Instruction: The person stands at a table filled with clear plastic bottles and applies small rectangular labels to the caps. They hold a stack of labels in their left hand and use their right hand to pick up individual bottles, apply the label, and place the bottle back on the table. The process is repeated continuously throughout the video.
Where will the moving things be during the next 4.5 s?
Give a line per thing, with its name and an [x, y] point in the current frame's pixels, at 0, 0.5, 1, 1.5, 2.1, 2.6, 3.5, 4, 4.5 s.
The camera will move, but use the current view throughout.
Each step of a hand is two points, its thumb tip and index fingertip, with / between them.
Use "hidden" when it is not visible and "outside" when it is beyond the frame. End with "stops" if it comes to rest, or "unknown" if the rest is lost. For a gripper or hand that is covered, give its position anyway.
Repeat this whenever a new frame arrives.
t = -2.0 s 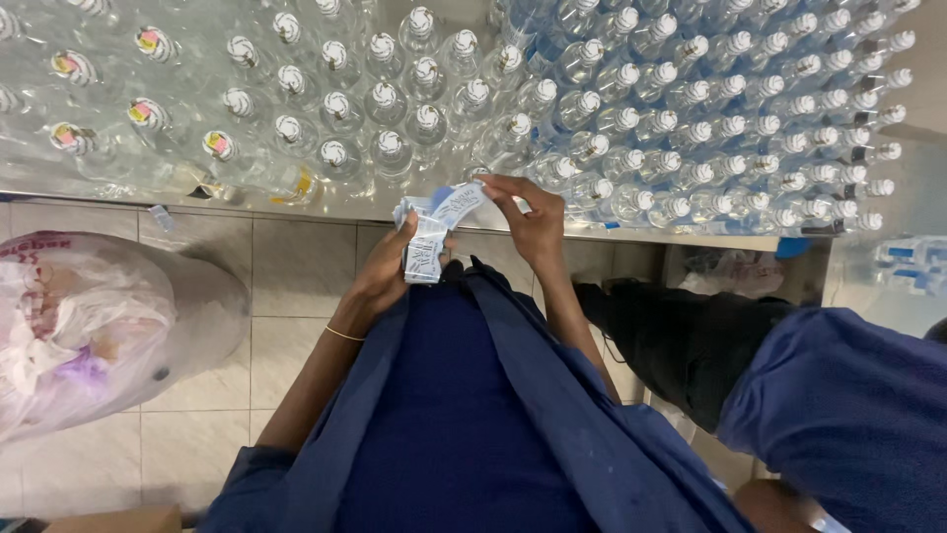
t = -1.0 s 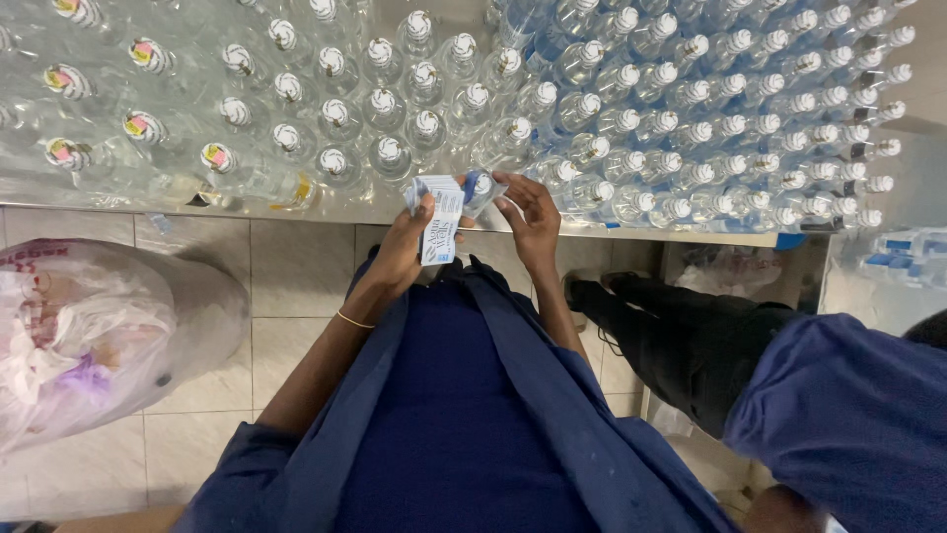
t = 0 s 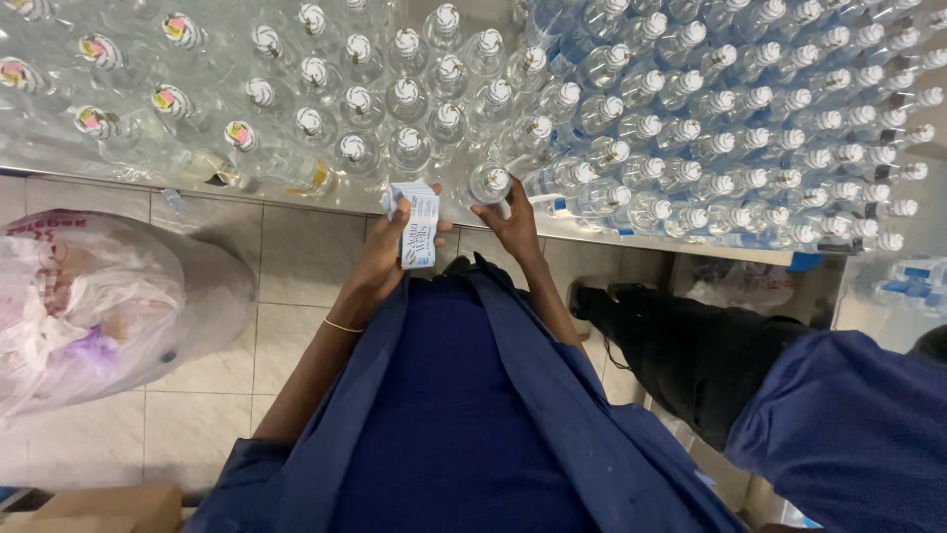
stack of blue-white labels: [417, 225] [413, 229] [411, 228] [409, 228] [428, 227] [443, 232] [425, 236] [418, 230] [420, 248]
clear bottle with white cap: [493, 182] [491, 184] [489, 182] [489, 182] [494, 184] [569, 216] stops
clear bottle with white cap: [533, 133] [533, 133] [533, 133] [533, 133] [533, 133] [533, 133] [507, 165] [499, 178] [499, 178]
blue-white label sleeve: [485, 190] [482, 194] [475, 194] [474, 193] [485, 193] [544, 213] hidden hidden hidden
left hand: [405, 208]/[435, 198] [404, 211]/[434, 203] [402, 212]/[431, 205] [399, 211]/[427, 202] [420, 210]/[449, 208] [438, 219]/[463, 216] [416, 216]/[449, 218] [404, 221]/[432, 208] [409, 231]/[438, 223]
right hand: [464, 213]/[495, 169] [458, 211]/[486, 169] [449, 202]/[486, 165] [448, 202]/[480, 171] [468, 205]/[518, 167] [537, 222]/[599, 214] [473, 186]/[534, 166] [571, 451]/[543, 418] [457, 409]/[425, 399]

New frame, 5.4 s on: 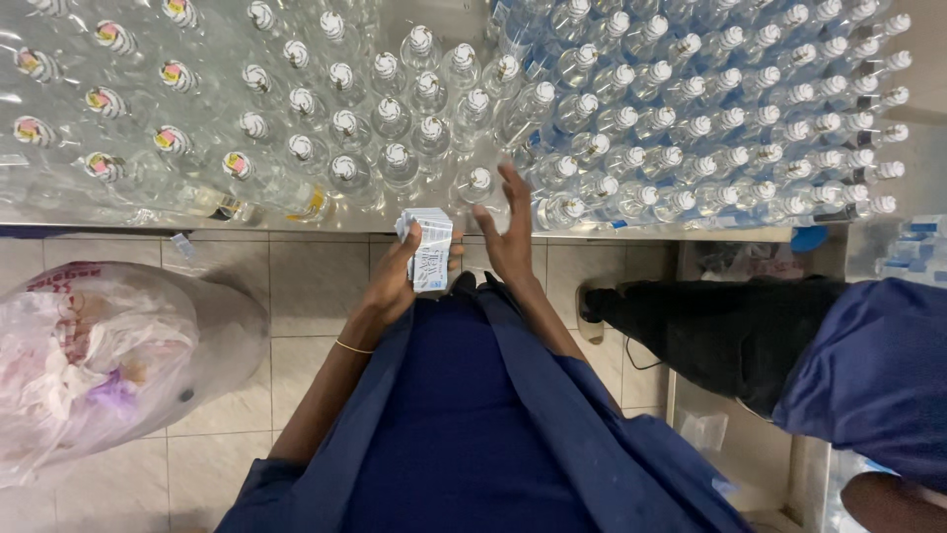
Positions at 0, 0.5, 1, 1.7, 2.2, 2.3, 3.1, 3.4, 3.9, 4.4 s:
stack of blue-white labels: [429, 249] [445, 256] [436, 243] [437, 215] [438, 200] [432, 206] [386, 247] [386, 252] [383, 255] [396, 246]
clear bottle with white cap: [476, 184] [476, 184] [476, 184] [476, 184] [478, 176] [477, 177] [465, 183] [465, 184] [464, 183] [492, 162]
blue-white label sleeve: hidden [457, 236] [467, 224] [477, 183] [475, 185] [473, 186] [458, 194] [457, 194] [456, 192] [478, 178]
left hand: [419, 232]/[450, 236] [453, 239]/[471, 249] [436, 220]/[454, 230] [429, 188]/[460, 193] [434, 180]/[454, 185] [428, 180]/[450, 183] [374, 229]/[402, 222] [373, 231]/[402, 227] [371, 239]/[397, 230] [385, 224]/[413, 222]
right hand: [470, 219]/[506, 175] [466, 250]/[477, 224] [479, 219]/[485, 213] [498, 177]/[500, 172] [469, 214]/[506, 147] [466, 210]/[499, 146] [443, 215]/[484, 154] [437, 213]/[461, 167] [438, 217]/[486, 155] [490, 185]/[491, 135]

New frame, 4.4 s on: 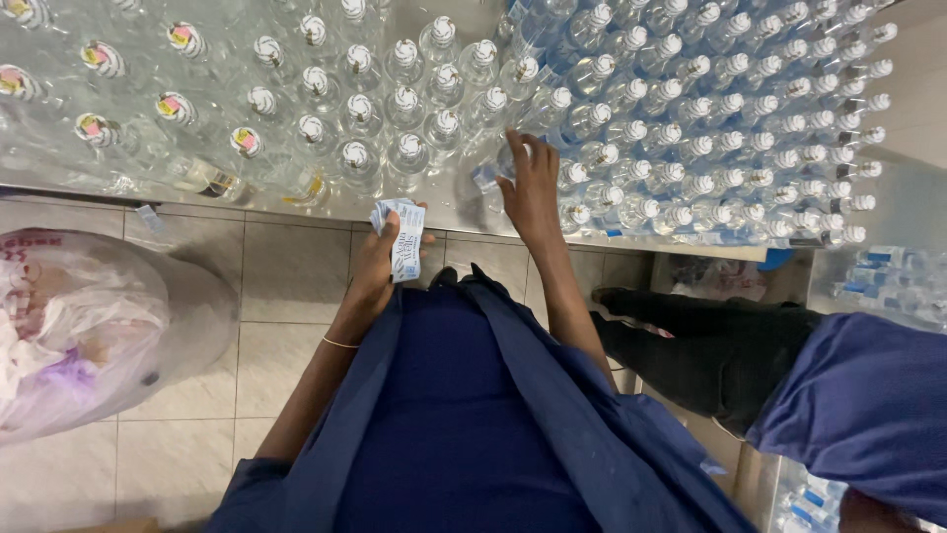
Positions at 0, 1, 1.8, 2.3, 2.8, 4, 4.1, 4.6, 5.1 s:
stack of blue-white labels: [402, 240] [408, 239] [436, 241] [446, 256] [440, 250] [450, 213] [446, 211] [405, 234] [393, 244]
clear bottle with white cap: [506, 163] [541, 145] stops
clear bottle with white cap: [552, 105] [612, 66] [483, 190] [490, 188] [490, 188] [495, 188] [493, 187] [482, 188] [475, 192]
blue-white label sleeve: [487, 178] [514, 159] stops
blue-white label sleeve: hidden hidden hidden [468, 234] [475, 229] [493, 188] [491, 187] [475, 196] [462, 202]
left hand: [396, 217]/[420, 217] [399, 223]/[422, 214] [432, 214]/[460, 226] [453, 240]/[471, 251] [442, 222]/[466, 243] [451, 190]/[469, 191] [447, 192]/[465, 189] [395, 217]/[421, 207] [383, 226]/[409, 214]
right hand: [498, 186]/[508, 136] [617, 91]/[642, 78] [472, 207]/[488, 184] [462, 256]/[471, 225] [486, 227]/[488, 214] [486, 225]/[518, 169] [480, 221]/[516, 163] [457, 220]/[498, 159] [444, 218]/[483, 162]

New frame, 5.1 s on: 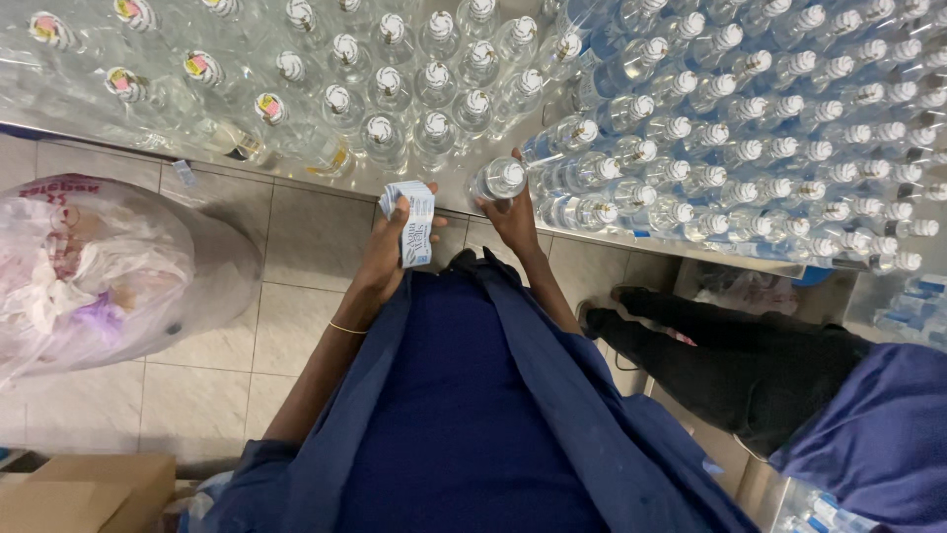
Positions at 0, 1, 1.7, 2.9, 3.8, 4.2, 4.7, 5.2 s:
stack of blue-white labels: [413, 224] [418, 226] [415, 223] [438, 238] [427, 220] [428, 210] [449, 190] [422, 204]
clear bottle with white cap: [503, 178] [509, 179] [560, 173] stops
clear bottle with white cap: [435, 130] [435, 130] [435, 130] [435, 130] [435, 130] [435, 130] [435, 130] [491, 164]
blue-white label sleeve: [488, 187] [501, 184] [538, 176] [538, 176] hidden hidden hidden hidden
blue-white label sleeve: hidden hidden hidden [454, 230] [492, 207] [488, 178] stops
left hand: [404, 205]/[432, 194] [410, 205]/[439, 213] [403, 204]/[435, 204] [443, 228]/[460, 237] [420, 199]/[450, 209] [414, 189]/[453, 184] [441, 173]/[472, 169] [412, 185]/[438, 178]
right hand: [468, 201]/[515, 147] [460, 199]/[461, 181] [493, 196]/[492, 179] [464, 248]/[484, 223] [496, 190]/[500, 179] [509, 167]/[511, 160] [501, 206]/[525, 168] [466, 200]/[504, 141]

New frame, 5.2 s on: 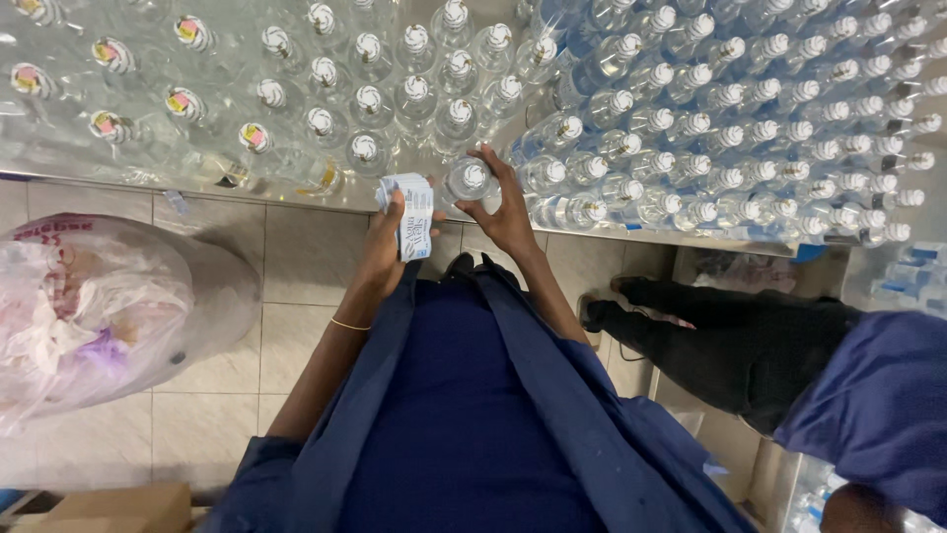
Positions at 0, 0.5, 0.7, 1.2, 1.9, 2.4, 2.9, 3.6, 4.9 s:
stack of blue-white labels: [411, 216] [389, 230] [390, 230] [396, 233] [373, 234] [374, 230] [360, 233] [361, 233] [398, 239]
clear bottle with white cap: [472, 179] [466, 179] [466, 178] [467, 178] [500, 153] [537, 132] [538, 128] [550, 136] [550, 136]
clear bottle with white cap: [539, 53] [539, 53] [539, 53] [539, 53] [539, 53] [539, 53] [539, 53] [539, 53] [499, 131]
blue-white label sleeve: [469, 185] [458, 189] [457, 189] [457, 188] [481, 165] [514, 147] [514, 142] [510, 139] hidden
left hand: [399, 199]/[425, 190] [375, 213]/[405, 202] [376, 215]/[405, 203] [381, 216]/[411, 206] [352, 221]/[380, 205] [353, 217]/[384, 201] [337, 217]/[375, 209] [345, 220]/[375, 208] [392, 225]/[426, 228]
right hand: [454, 209]/[486, 148] [434, 208]/[466, 149] [431, 209]/[461, 154] [438, 207]/[477, 156] [439, 193]/[442, 153] [470, 175]/[492, 127] [457, 157]/[507, 107] [461, 148]/[501, 87] [515, 172]/[494, 144]

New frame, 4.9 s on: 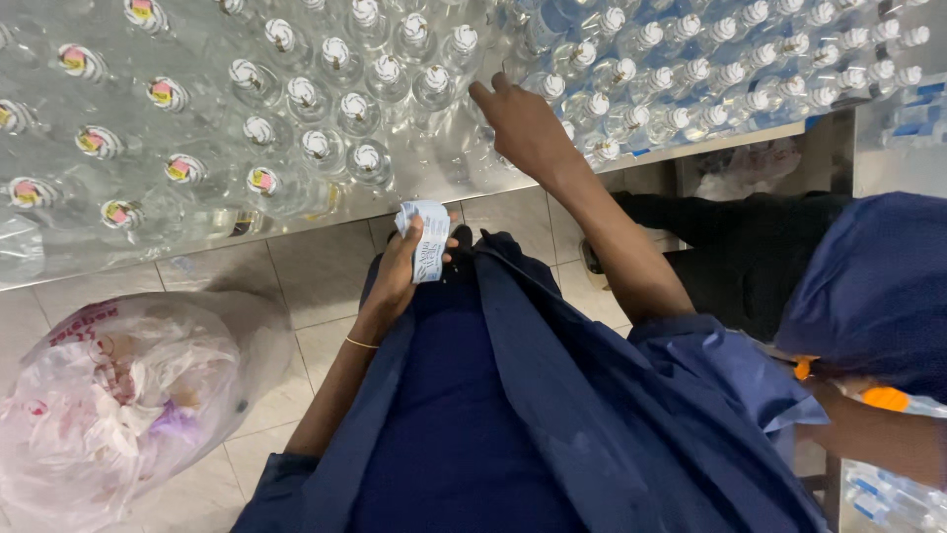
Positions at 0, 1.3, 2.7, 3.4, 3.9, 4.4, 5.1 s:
stack of blue-white labels: [426, 240] [492, 239] [414, 225] [420, 220] [417, 229] [403, 236] [395, 237]
clear bottle with white cap: [487, 101] [456, 150] stops
blue-white label sleeve: hidden [503, 219] [468, 146] [454, 152] [455, 158] [449, 165] [448, 166]
left hand: [419, 229]/[446, 221] [485, 221]/[507, 223] [408, 200]/[443, 210] [411, 199]/[445, 205] [405, 209]/[441, 213] [392, 211]/[433, 215] [384, 211]/[426, 217]
right hand: [517, 139]/[489, 117] [504, 233]/[507, 211] [492, 142]/[485, 127] [467, 183]/[469, 135] [460, 189]/[469, 130] [433, 189]/[454, 112] [445, 186]/[477, 122]

